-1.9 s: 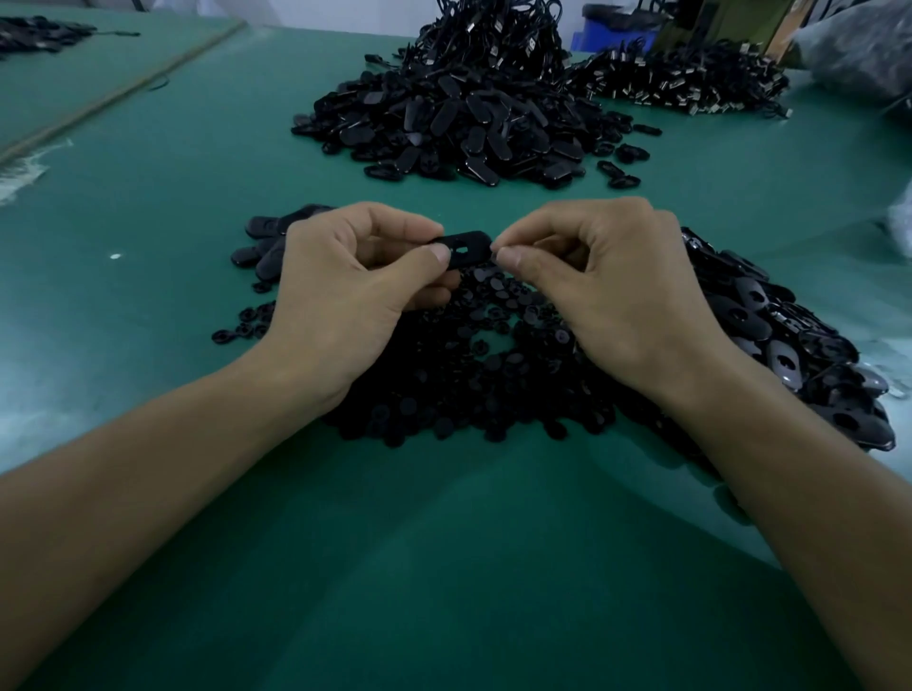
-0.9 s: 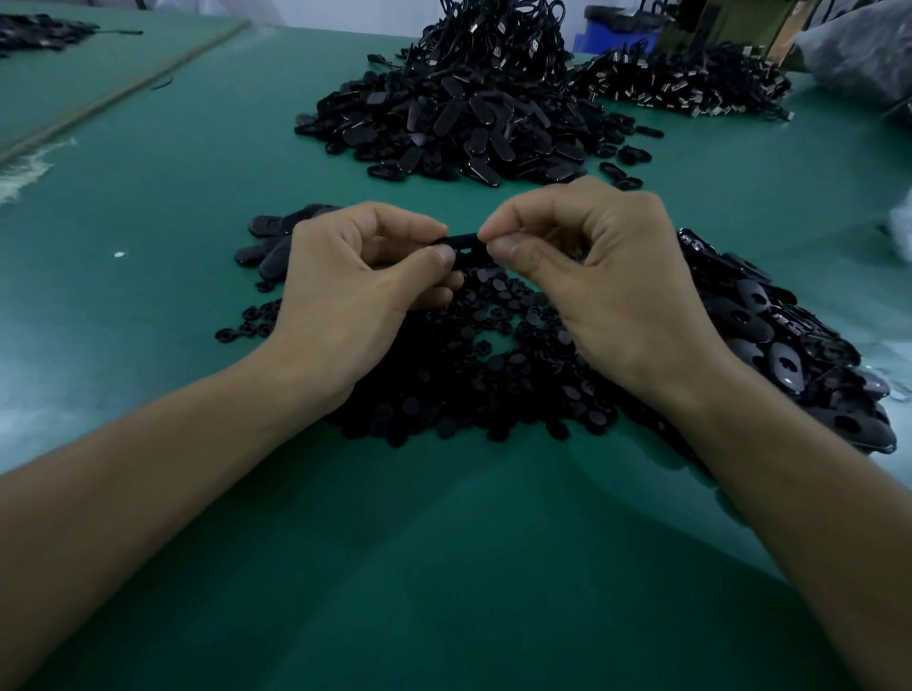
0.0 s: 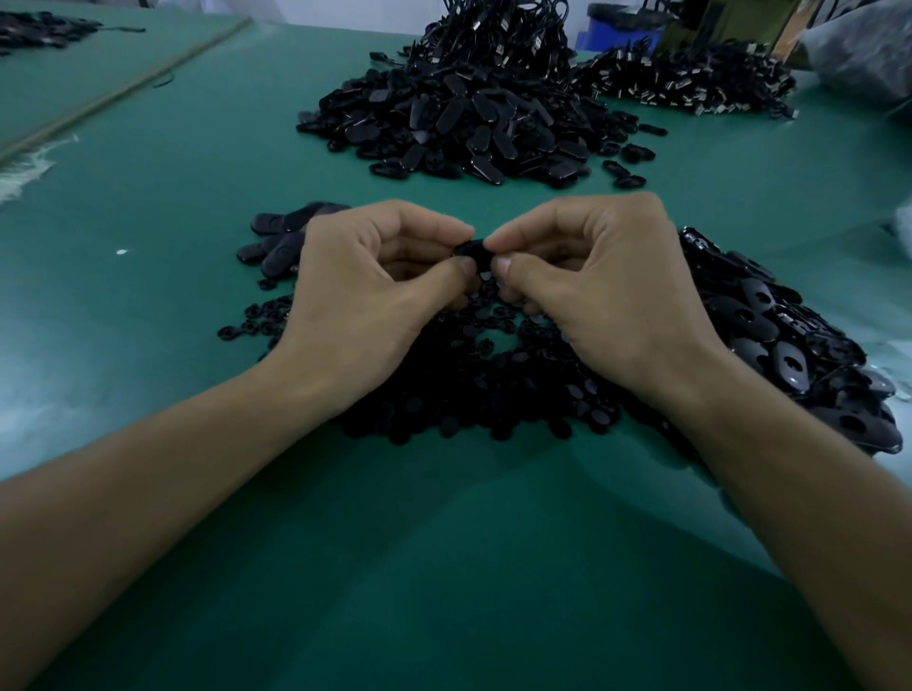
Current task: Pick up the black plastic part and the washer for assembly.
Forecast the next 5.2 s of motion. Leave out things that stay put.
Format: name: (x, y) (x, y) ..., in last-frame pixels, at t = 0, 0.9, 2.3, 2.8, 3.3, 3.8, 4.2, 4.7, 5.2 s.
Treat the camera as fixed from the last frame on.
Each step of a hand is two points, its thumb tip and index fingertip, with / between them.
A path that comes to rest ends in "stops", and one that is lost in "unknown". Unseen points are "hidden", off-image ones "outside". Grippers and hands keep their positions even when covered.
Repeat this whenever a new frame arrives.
right hand: (491, 258)/(484, 247) (498, 257)/(482, 245) (476, 270)/(476, 274) (482, 261)/(478, 284) (483, 259)/(485, 239) (491, 273)/(499, 261) (495, 268)/(505, 263) (487, 265)/(502, 259) (487, 265)/(492, 260)

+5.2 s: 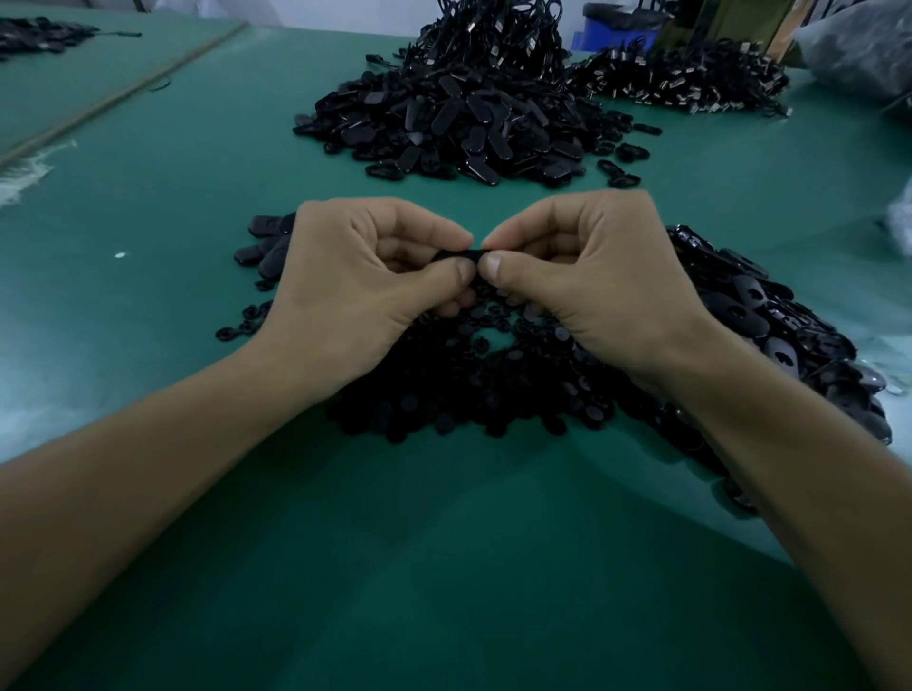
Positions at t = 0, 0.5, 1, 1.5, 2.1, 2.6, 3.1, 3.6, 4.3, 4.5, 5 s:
black oval plastic shell: (467, 262) (372, 207) (367, 227) hidden hidden hidden hidden hidden hidden hidden hidden
black oval plastic shell: hidden hidden hidden (610, 248) (491, 251) (485, 254) (456, 252) (458, 252) (446, 241) stops
left hand: (471, 272)/(464, 253) (387, 215)/(377, 174) (376, 229)/(366, 210) (460, 249)/(462, 247) (470, 248)/(473, 242) (461, 250)/(464, 240) (441, 243)/(446, 232) (442, 247)/(443, 235) (432, 237)/(431, 228) stops
right hand: (481, 264)/(485, 259) (596, 284)/(590, 273) (566, 283)/(606, 301) (548, 248)/(576, 261) (477, 264)/(488, 246) (509, 245)/(497, 244) (482, 309)/(487, 319) (499, 253)/(491, 241) (488, 299)/(480, 306) (485, 290)/(482, 309) (472, 309)/(468, 316)

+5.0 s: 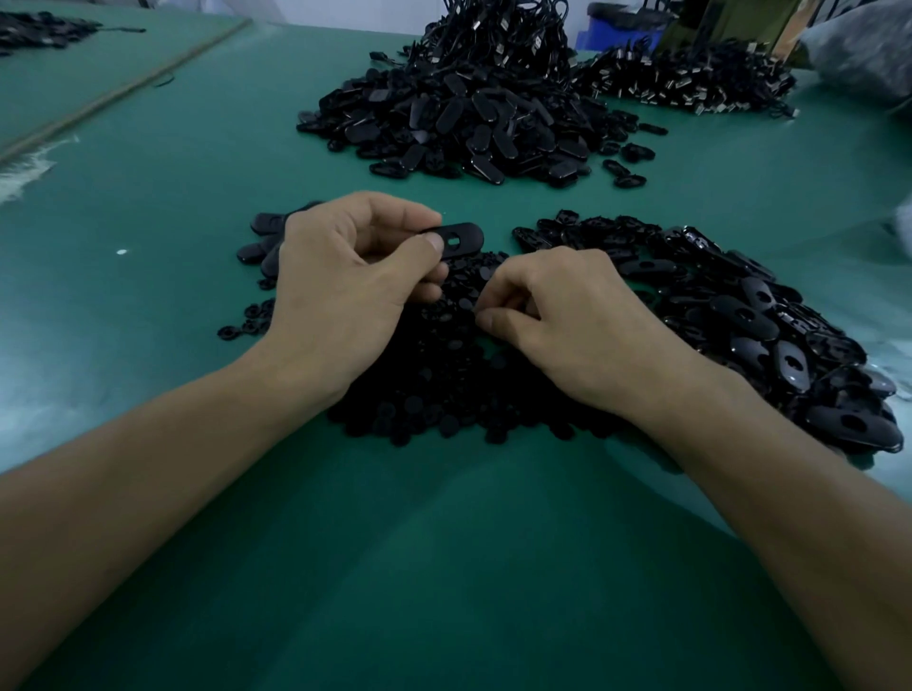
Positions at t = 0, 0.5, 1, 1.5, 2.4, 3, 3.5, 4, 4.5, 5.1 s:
black oval plastic shell: (450, 241) (453, 243) (453, 243) (453, 244) (452, 243) (452, 244) (462, 247) (478, 255) (488, 260) (486, 262)
small black round washer: hidden hidden hidden hidden (510, 266) (507, 258) (495, 251) hidden hidden hidden
left hand: (438, 237)/(437, 229) (438, 241)/(440, 230) (440, 239)/(439, 228) (440, 238)/(438, 230) (440, 239)/(439, 230) (439, 236)/(438, 227) (451, 244)/(455, 223) (470, 259)/(480, 231) (481, 264)/(495, 237) (481, 280)/(491, 244)
right hand: (477, 310)/(474, 316) (482, 313)/(479, 317) (509, 296)/(496, 308) (496, 297)/(495, 307) (520, 259)/(509, 259) (505, 264)/(494, 248) (494, 260)/(496, 251) (494, 253)/(494, 240) (497, 259)/(514, 239) (493, 258)/(513, 239)

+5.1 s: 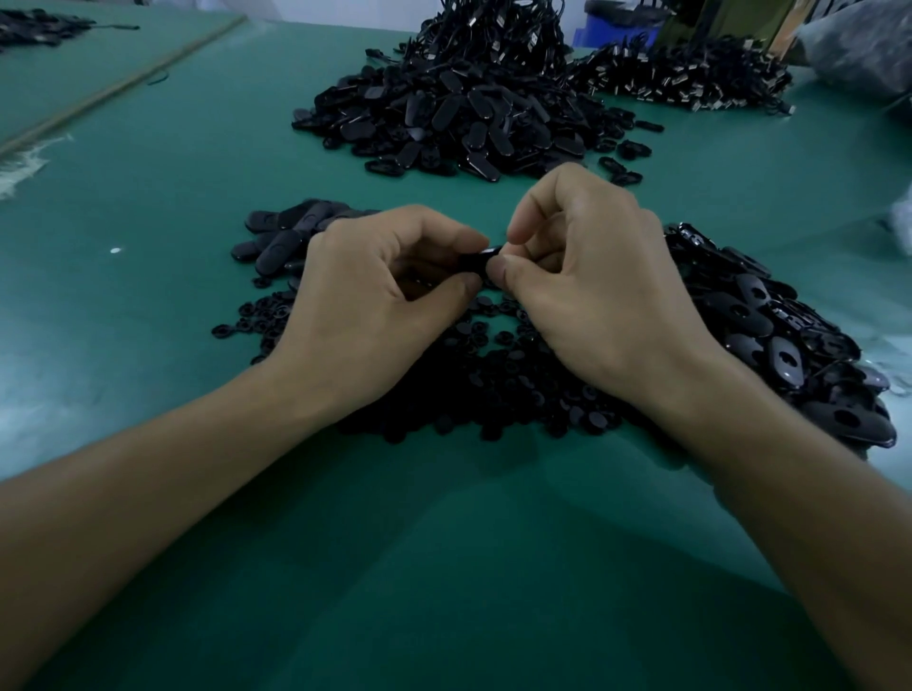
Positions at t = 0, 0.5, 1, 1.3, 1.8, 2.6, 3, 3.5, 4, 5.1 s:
black oval plastic shell: (480, 259) (477, 258) (473, 255) (472, 251) (472, 255) (470, 257) (450, 248) (466, 261) (469, 264) (454, 248)
left hand: (475, 277)/(485, 241) (474, 272)/(485, 240) (472, 266)/(475, 230) (463, 256)/(464, 225) (462, 256)/(472, 229) (472, 268)/(477, 235) (464, 255)/(457, 230) (467, 266)/(462, 234) (466, 271)/(468, 241) (449, 256)/(450, 239)
right hand: (487, 256)/(507, 236) (486, 256)/(506, 238) (482, 253)/(509, 249) (498, 237)/(533, 230) (481, 252)/(515, 243) (483, 255)/(522, 255) (477, 262)/(483, 275) (479, 256)/(484, 228) (483, 267)/(486, 252) (475, 255)/(466, 245)

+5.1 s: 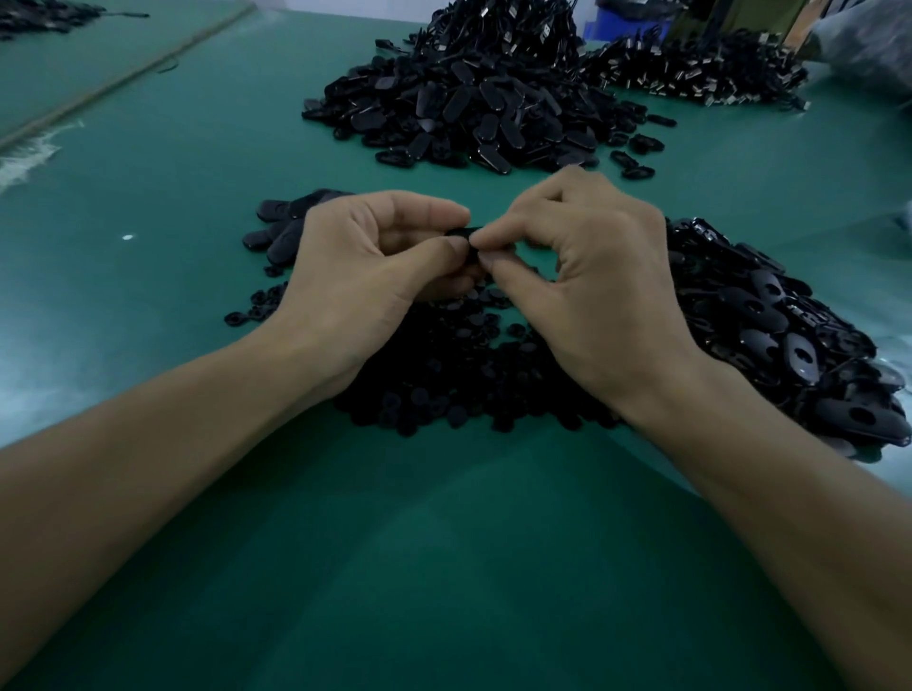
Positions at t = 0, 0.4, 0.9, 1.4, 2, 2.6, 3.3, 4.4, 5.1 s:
black oval plastic shell: (467, 239) (471, 238) (472, 240) (478, 246) (482, 246) (486, 258) (474, 251) (484, 260) (481, 264)
small black round washer: (476, 248) (525, 228) (525, 225) (499, 243) hidden hidden hidden hidden hidden
left hand: (462, 247)/(464, 230) (454, 246)/(456, 227) (457, 249)/(460, 224) (471, 260)/(474, 230) (478, 261)/(480, 228) (486, 268)/(500, 234) (474, 258)/(487, 232) (482, 266)/(480, 232) (476, 274)/(478, 243)
right hand: (488, 246)/(479, 236) (527, 228)/(489, 206) (522, 237)/(514, 196) (498, 246)/(495, 236) (494, 244)/(502, 225) (495, 253)/(528, 242) (502, 255)/(505, 262) (500, 265)/(496, 249) (494, 272)/(487, 250)

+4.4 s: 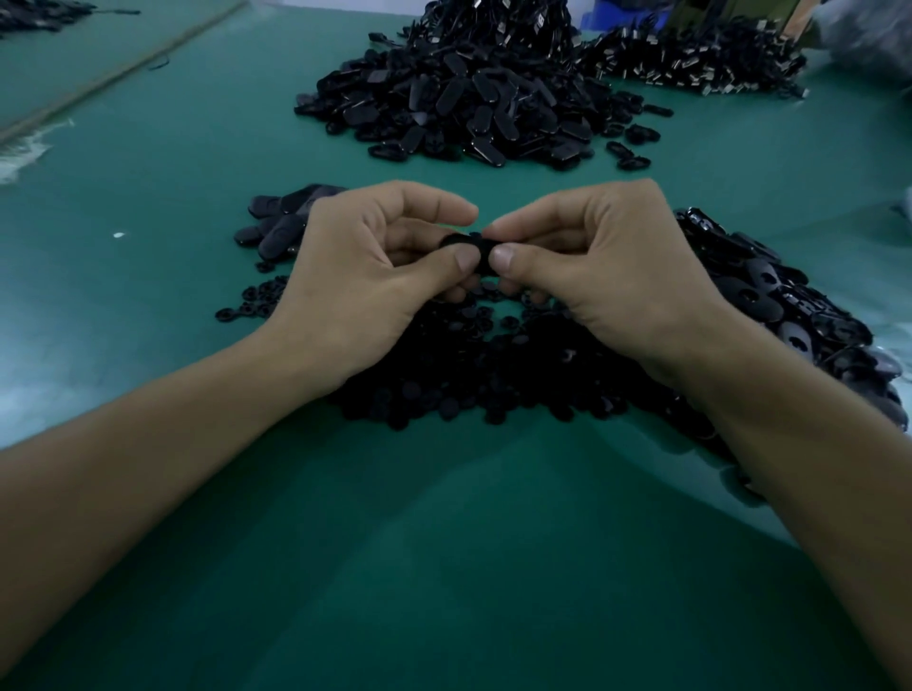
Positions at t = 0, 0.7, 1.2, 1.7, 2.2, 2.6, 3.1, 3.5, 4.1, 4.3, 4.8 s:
black oval plastic shell: (475, 251) (473, 255) (458, 240) (464, 233) (467, 227) (469, 233) (467, 237) (465, 245) (464, 250) (468, 248) (452, 245)
small black round washer: hidden hidden (468, 244) (517, 224) (514, 218) (491, 227) hidden hidden hidden hidden hidden
left hand: (473, 257)/(471, 223) (467, 265)/(469, 234) (460, 252)/(458, 228) (447, 247)/(453, 220) (447, 238)/(455, 212) (459, 244)/(463, 217) (462, 252)/(470, 223) (464, 259)/(473, 230) (466, 272)/(471, 241) (469, 277)/(467, 242) (471, 259)/(468, 238)
right hand: (491, 256)/(486, 240) (486, 263)/(478, 241) (481, 247)/(472, 241) (507, 239)/(498, 221) (511, 226)/(513, 211) (488, 231)/(488, 213) (488, 234)/(478, 223) (493, 240)/(475, 238) (481, 249)/(478, 242) (477, 249)/(495, 247) (483, 251)/(451, 239)

